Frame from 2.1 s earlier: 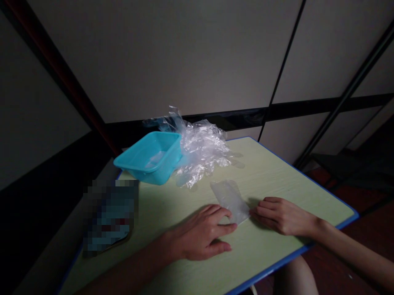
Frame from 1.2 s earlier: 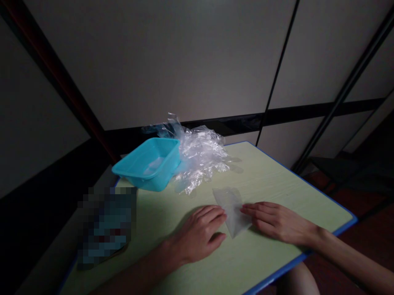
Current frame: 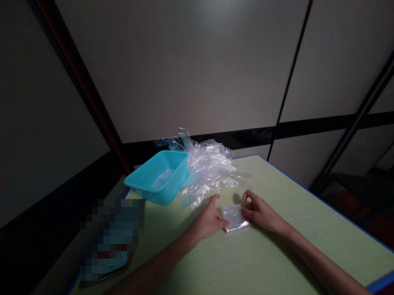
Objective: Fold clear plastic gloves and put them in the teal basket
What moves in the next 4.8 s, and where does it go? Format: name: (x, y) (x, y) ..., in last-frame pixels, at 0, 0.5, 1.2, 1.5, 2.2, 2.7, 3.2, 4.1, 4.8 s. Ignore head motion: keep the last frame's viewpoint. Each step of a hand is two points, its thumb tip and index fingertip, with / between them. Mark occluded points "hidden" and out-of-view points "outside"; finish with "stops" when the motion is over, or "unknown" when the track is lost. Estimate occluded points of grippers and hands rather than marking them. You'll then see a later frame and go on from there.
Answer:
clear plastic glove: (235, 218) (236, 217) (231, 220) (231, 224) (230, 221) (236, 221) (235, 215) (232, 222) (230, 224)
left hand: (228, 225)/(221, 197) (229, 228)/(220, 198) (226, 228)/(226, 206) (234, 258)/(237, 223) (232, 253)/(236, 228) (226, 250)/(234, 226) (224, 222)/(223, 224) (227, 226)/(226, 218) (225, 226)/(228, 211)
right hand: (243, 211)/(245, 204) (245, 205)/(245, 205) (233, 245)/(226, 205) (235, 253)/(225, 210) (235, 253)/(225, 212) (247, 229)/(243, 232) (239, 206)/(241, 209) (231, 216)/(231, 214) (231, 222)/(226, 212)

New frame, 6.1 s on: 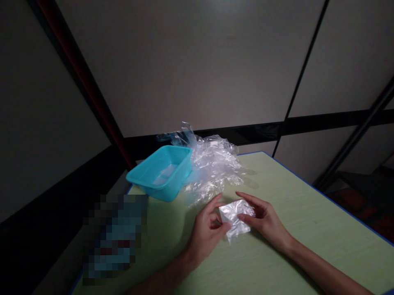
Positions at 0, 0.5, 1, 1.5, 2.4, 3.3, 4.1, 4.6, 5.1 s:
clear plastic glove: (235, 218) (232, 218) (229, 210) (233, 209) (220, 171) (184, 157) (187, 172) (188, 169) (200, 181)
teal plastic basket: (161, 172) (161, 172) (161, 172) (161, 172) (163, 173) (186, 175) (196, 183) (196, 185) (197, 186)
left hand: (232, 225)/(223, 195) (226, 215)/(222, 219) (225, 212)/(223, 218) (226, 213)/(224, 222) (146, 178)/(126, 184) (153, 179)/(139, 175) (162, 183)/(149, 179) stops
right hand: (238, 217)/(234, 194) (238, 216)/(238, 186) (240, 221)/(236, 193) (239, 217)/(234, 203) (223, 172)/(221, 167) (199, 152)/(194, 149) (183, 172)/(185, 167) (197, 179)/(185, 171) (209, 192)/(204, 187)

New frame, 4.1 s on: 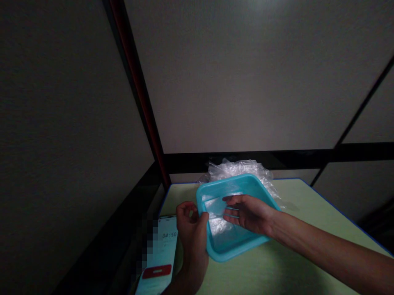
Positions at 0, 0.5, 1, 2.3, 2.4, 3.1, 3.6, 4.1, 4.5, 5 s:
clear plastic glove: (230, 205) (234, 204) (239, 212) (235, 207) (235, 207) hidden hidden hidden hidden hidden
teal plastic basket: (237, 217) (238, 219) (240, 222) (233, 210) (221, 199) (192, 191) stops
clear plastic glove: hidden hidden hidden hidden hidden hidden (239, 210) (262, 217) (279, 265) (295, 288)
left hand: (205, 213)/(193, 206) (206, 213)/(193, 205) (207, 214)/(194, 204) (198, 205)/(187, 196) unknown
right hand: (227, 205)/(228, 198) (247, 221)/(230, 204) (251, 230)/(242, 219) (253, 206)/(243, 199) (255, 194)/(246, 182) (221, 199)/(216, 184) (245, 194)/(242, 194) (289, 210)/(286, 207) (284, 233)/(277, 226) (313, 264)/(287, 208)

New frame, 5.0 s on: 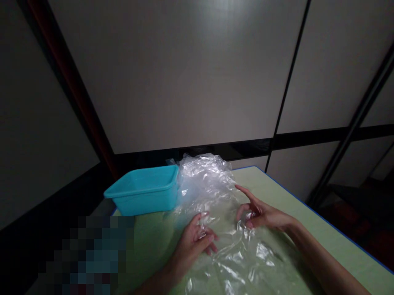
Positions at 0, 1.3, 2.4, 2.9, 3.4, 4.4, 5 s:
clear plastic glove: (237, 256) (247, 275) (237, 280) (253, 279) (250, 284) (242, 274) (238, 269)
left hand: (214, 235)/(208, 215) (234, 283)/(237, 245) (204, 229)/(208, 236) (229, 293)/(236, 266) (227, 278)/(239, 265) (213, 256)/(222, 250) (214, 251)/(220, 229)
right hand: (249, 229)/(236, 189) (243, 220)/(245, 219) (237, 241)/(240, 236) (244, 222)/(251, 220) (237, 218)/(238, 221) (243, 209)/(247, 210) (238, 221)/(228, 215)

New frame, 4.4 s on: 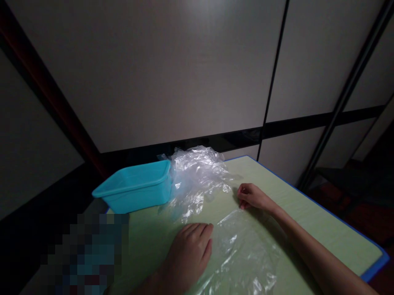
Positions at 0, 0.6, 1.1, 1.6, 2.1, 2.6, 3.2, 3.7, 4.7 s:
clear plastic glove: (235, 254) (231, 250) (238, 248) (240, 240) (238, 244) (235, 244) (233, 239) (234, 238) (237, 243)
left hand: (208, 241)/(216, 235) (208, 236)/(213, 216) (229, 268)/(230, 234) (220, 271)/(229, 233) (223, 277)/(222, 227) outside/(236, 260) outside (222, 277)/(235, 248) outside/(228, 235)
right hand: (235, 196)/(239, 197) (230, 208)/(221, 203) (235, 231)/(225, 206) (250, 209)/(242, 194) (249, 216)/(238, 200) (250, 215)/(240, 199) (253, 210)/(244, 203) (253, 211)/(244, 207) (280, 284)/(260, 235)

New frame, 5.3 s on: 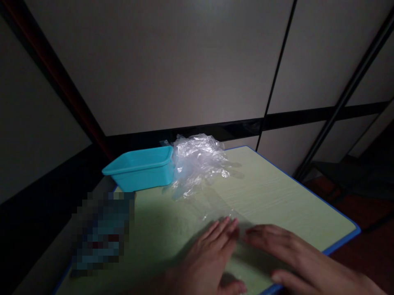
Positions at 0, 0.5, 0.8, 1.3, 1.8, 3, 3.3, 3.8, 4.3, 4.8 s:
clear plastic glove: (222, 225) (227, 232) (228, 232) (228, 228) stops
left hand: (240, 278)/(242, 233) (240, 289)/(264, 279) (237, 287)/(257, 271) (234, 282)/(250, 268) (233, 280)/(249, 267) (224, 209)/(229, 199) (222, 210)/(227, 202) (221, 206)/(227, 202) (224, 207)/(228, 192) (224, 210)/(228, 201)
right hand: (268, 282)/(240, 240) (228, 215)/(215, 214) (215, 220)/(202, 202) (231, 195)/(221, 192) (230, 197)/(221, 196) (235, 198)/(232, 202) (234, 203)/(234, 207) (237, 200)/(234, 204) (233, 195)/(225, 190) (234, 193)/(227, 190)

